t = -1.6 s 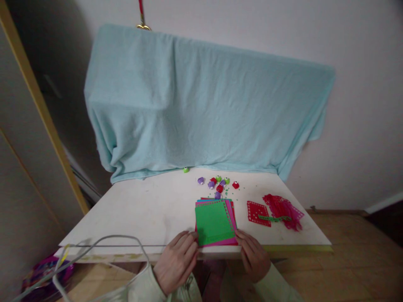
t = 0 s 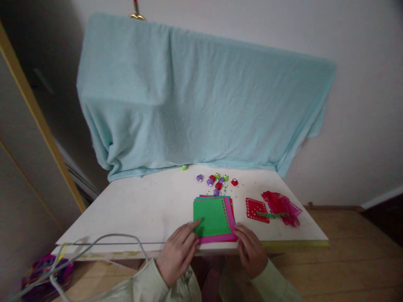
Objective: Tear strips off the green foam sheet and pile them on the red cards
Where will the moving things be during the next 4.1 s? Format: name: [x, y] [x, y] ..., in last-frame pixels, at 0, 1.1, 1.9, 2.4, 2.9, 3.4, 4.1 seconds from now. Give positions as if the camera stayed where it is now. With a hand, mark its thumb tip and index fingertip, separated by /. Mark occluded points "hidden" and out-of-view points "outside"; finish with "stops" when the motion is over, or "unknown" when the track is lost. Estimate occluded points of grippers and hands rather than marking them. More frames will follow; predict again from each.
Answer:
left hand: [195, 244]/[201, 239] [190, 228]/[198, 219] [187, 233]/[198, 220] stops
right hand: [244, 242]/[235, 232] [197, 236]/[197, 234] [194, 235]/[194, 236] [193, 234]/[193, 236] [195, 235]/[194, 235] stops

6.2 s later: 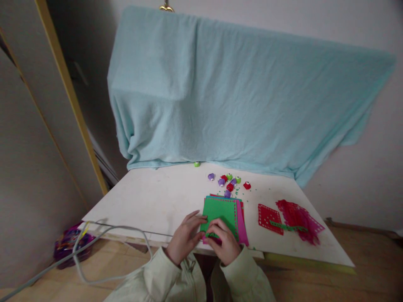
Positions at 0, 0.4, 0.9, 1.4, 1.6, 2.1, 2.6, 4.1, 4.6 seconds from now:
perforated green foam strip: hidden hidden hidden hidden [219, 237] [215, 237] [218, 238] [224, 254] [241, 250]
left hand: [203, 234]/[209, 224] [202, 232]/[209, 222] [202, 231]/[209, 223] [202, 231]/[209, 223] [198, 234]/[207, 223] [201, 256]/[212, 239] [203, 253]/[212, 238] [208, 254]/[214, 238] [208, 254]/[213, 237]
right hand: [208, 239]/[208, 236] [214, 244]/[207, 236] [212, 235]/[210, 236] [215, 241]/[212, 241] [219, 243]/[218, 224] [215, 239]/[211, 238] [224, 244]/[217, 238] [233, 244]/[229, 246] [252, 250]/[250, 253]

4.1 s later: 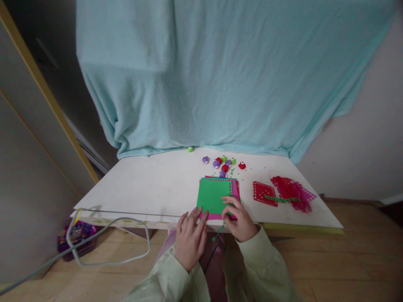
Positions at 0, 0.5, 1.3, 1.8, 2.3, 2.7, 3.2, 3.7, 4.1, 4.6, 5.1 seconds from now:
perforated green foam strip: [221, 228] [238, 223] [271, 194] stops
left hand: [204, 228]/[209, 213] [204, 228]/[209, 213] [201, 222]/[204, 212] [206, 213]/[206, 213] [203, 211]/[207, 212] [191, 212]/[198, 212] [240, 201]/[242, 201] [235, 198]/[241, 182] [216, 216]/[217, 203] [205, 216]/[212, 212] [208, 216]/[214, 205]
right hand: [228, 217]/[224, 219] [247, 221]/[245, 224] [259, 204]/[271, 188] [220, 216]/[215, 205] [220, 216]/[214, 202] [220, 216]/[215, 200] unknown

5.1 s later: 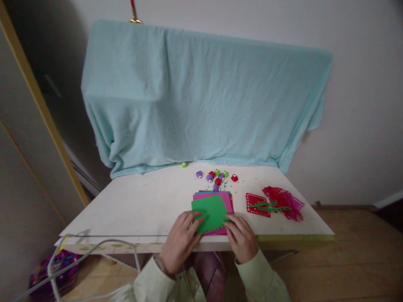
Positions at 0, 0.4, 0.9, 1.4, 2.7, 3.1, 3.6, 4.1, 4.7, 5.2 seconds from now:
left hand: [201, 232]/[207, 220] [201, 229]/[202, 229] [203, 226]/[201, 228] [203, 227]/[203, 226] [197, 229]/[201, 225] [197, 229]/[200, 225] [197, 229]/[201, 225] [197, 229]/[201, 225] [204, 228]/[203, 224] [205, 242]/[215, 230]
right hand: [230, 227]/[222, 223] [226, 230]/[221, 227] [223, 226]/[224, 229] [223, 226]/[225, 228] [223, 227]/[224, 227] [208, 244]/[199, 231] [219, 241]/[210, 229] [233, 242]/[225, 229] [237, 229]/[233, 215] [222, 230]/[220, 213]

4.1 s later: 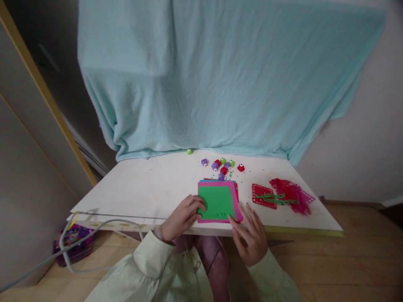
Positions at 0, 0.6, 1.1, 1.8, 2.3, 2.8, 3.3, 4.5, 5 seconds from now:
left hand: [202, 215]/[206, 212] [209, 215]/[208, 211] [209, 229]/[220, 219] [205, 233]/[221, 221] [205, 232]/[220, 221] [205, 232]/[221, 220] [198, 230]/[213, 220] [187, 230]/[206, 219] [185, 231]/[203, 219]
right hand: [237, 230]/[230, 217] [242, 219]/[240, 205] [227, 219]/[226, 202] [225, 218]/[224, 202] [236, 218]/[226, 206] [237, 218]/[226, 206] [237, 219]/[225, 206] [224, 220]/[221, 204] [232, 219]/[222, 207]

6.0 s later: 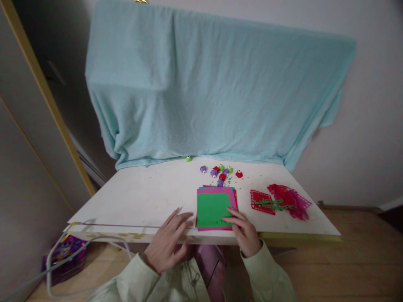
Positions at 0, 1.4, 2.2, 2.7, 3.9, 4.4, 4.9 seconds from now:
left hand: [186, 240]/[196, 225] [209, 246]/[218, 226] [205, 240]/[218, 227] [207, 241]/[220, 225] [205, 238]/[217, 224] stops
right hand: [235, 223]/[224, 219] [225, 226]/[224, 219] [227, 225]/[224, 220] stops

